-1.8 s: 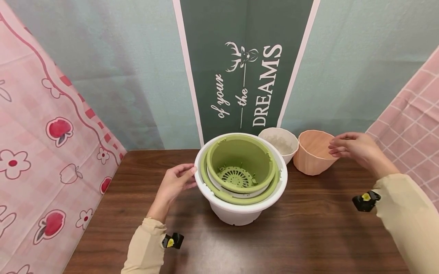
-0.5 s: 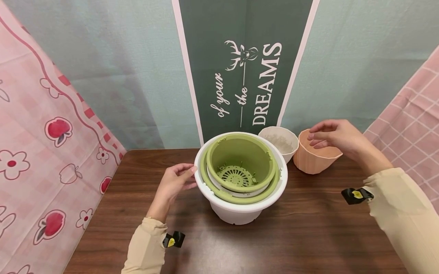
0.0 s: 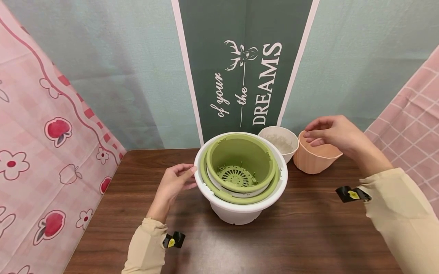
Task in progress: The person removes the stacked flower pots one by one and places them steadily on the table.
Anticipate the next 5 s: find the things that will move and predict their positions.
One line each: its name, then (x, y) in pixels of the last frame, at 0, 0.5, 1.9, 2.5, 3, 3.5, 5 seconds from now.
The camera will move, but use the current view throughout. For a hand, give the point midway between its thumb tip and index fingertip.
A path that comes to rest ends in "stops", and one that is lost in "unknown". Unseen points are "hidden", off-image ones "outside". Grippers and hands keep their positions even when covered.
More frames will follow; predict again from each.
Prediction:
right hand: (313, 133) (303, 133) (280, 151) (276, 157) stops

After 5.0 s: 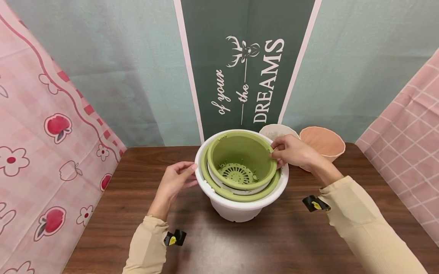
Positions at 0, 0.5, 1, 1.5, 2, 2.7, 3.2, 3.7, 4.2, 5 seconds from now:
right hand: (275, 155) (275, 155) (276, 154) (275, 155) (275, 153) (274, 154) (275, 152) (275, 151) (277, 148) (278, 139)

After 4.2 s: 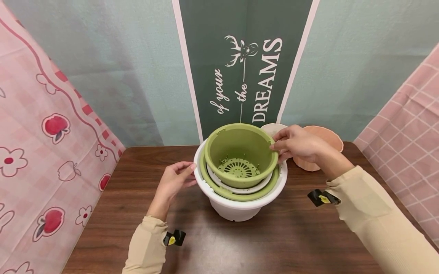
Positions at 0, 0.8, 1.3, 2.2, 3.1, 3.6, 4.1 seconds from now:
small green flower pot: (241, 155) (241, 152) (242, 149) (246, 140) (261, 128) (278, 119) (297, 115)
right hand: (275, 147) (277, 138) (279, 133) (286, 122) (302, 114) (323, 106) (347, 104)

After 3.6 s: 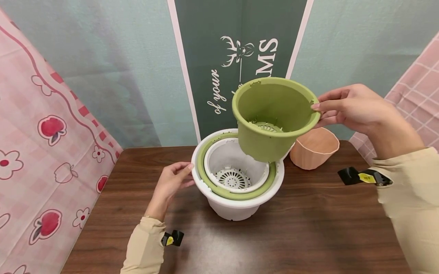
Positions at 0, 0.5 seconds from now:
small green flower pot: (274, 119) (293, 115)
right hand: (318, 106) (341, 103)

